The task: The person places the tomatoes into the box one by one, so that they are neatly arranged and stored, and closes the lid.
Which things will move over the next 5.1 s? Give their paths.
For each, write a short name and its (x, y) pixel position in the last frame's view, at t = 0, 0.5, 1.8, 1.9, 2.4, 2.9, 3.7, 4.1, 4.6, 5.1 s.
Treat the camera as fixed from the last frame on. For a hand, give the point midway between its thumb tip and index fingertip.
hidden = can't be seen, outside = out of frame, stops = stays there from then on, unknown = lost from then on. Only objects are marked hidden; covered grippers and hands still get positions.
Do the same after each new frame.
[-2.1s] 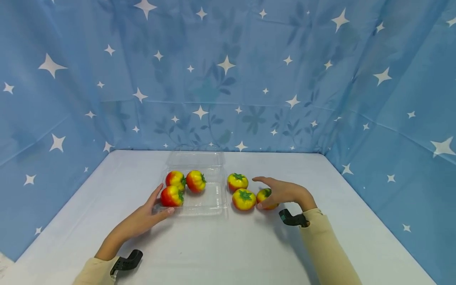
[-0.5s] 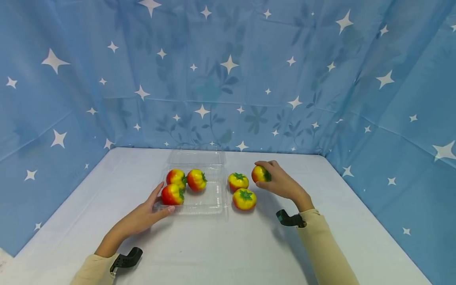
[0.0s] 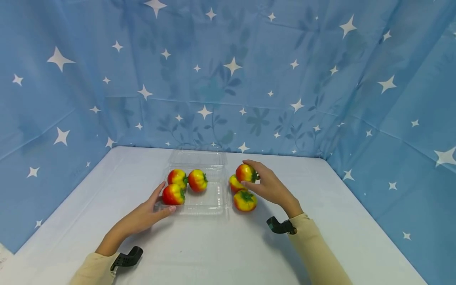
red-yellow tomato: (246, 174) (232, 176) (195, 195) stops
right hand: (245, 173) (232, 175) (196, 193) (195, 194) (196, 194) (195, 194) (208, 179) (229, 166) (242, 171) (244, 177)

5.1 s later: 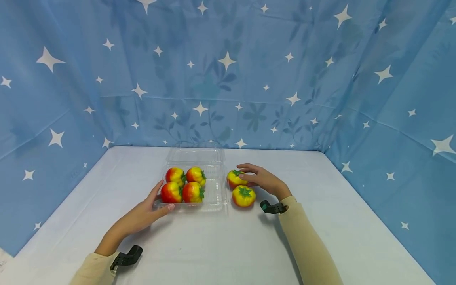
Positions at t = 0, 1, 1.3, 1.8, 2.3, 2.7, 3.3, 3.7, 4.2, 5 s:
red-yellow tomato: (237, 179) (243, 174) (246, 170) (244, 161) (232, 161) (220, 164) (214, 173) (213, 176) stops
right hand: (241, 174) (245, 170) (248, 165) (247, 156) (233, 157) (223, 161) (216, 172) (214, 175) (215, 177) (223, 168)

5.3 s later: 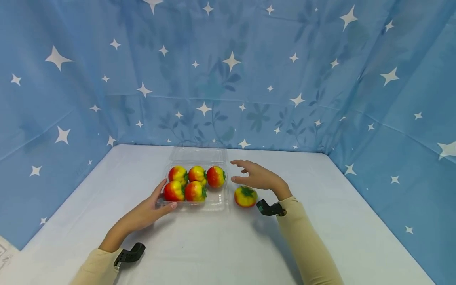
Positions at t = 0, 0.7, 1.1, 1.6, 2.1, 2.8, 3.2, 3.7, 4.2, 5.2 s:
red-yellow tomato: (245, 196) (246, 198) (244, 198) (243, 197) (242, 189) (235, 174) (230, 170) (218, 177) (216, 186) (215, 190)
right hand: (235, 171) (240, 197) (240, 204) (240, 204) (241, 195) (232, 177) (227, 172) (218, 179) (216, 186) (214, 192)

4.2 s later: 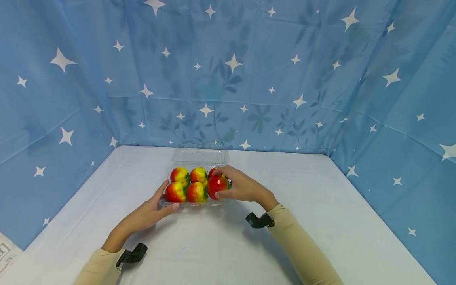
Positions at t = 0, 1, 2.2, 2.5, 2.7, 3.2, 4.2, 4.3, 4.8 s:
clear plastic box lid: (200, 154) (200, 154) (200, 154) (200, 154) (200, 154) (200, 154) (201, 138) (201, 139) (199, 147)
right hand: (217, 187) (215, 193) (233, 166) stops

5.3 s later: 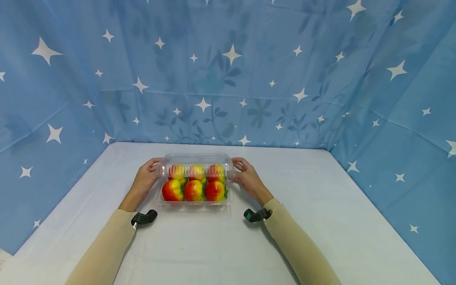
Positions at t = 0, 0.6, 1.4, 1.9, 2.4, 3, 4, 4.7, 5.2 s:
clear plastic box lid: (195, 165) (194, 180) stops
left hand: (168, 164) (168, 164) (162, 165) (153, 184) (159, 193) stops
right hand: (233, 167) (233, 168) (231, 169) (231, 169) (231, 169) (231, 169) (237, 181) (232, 190) (231, 191)

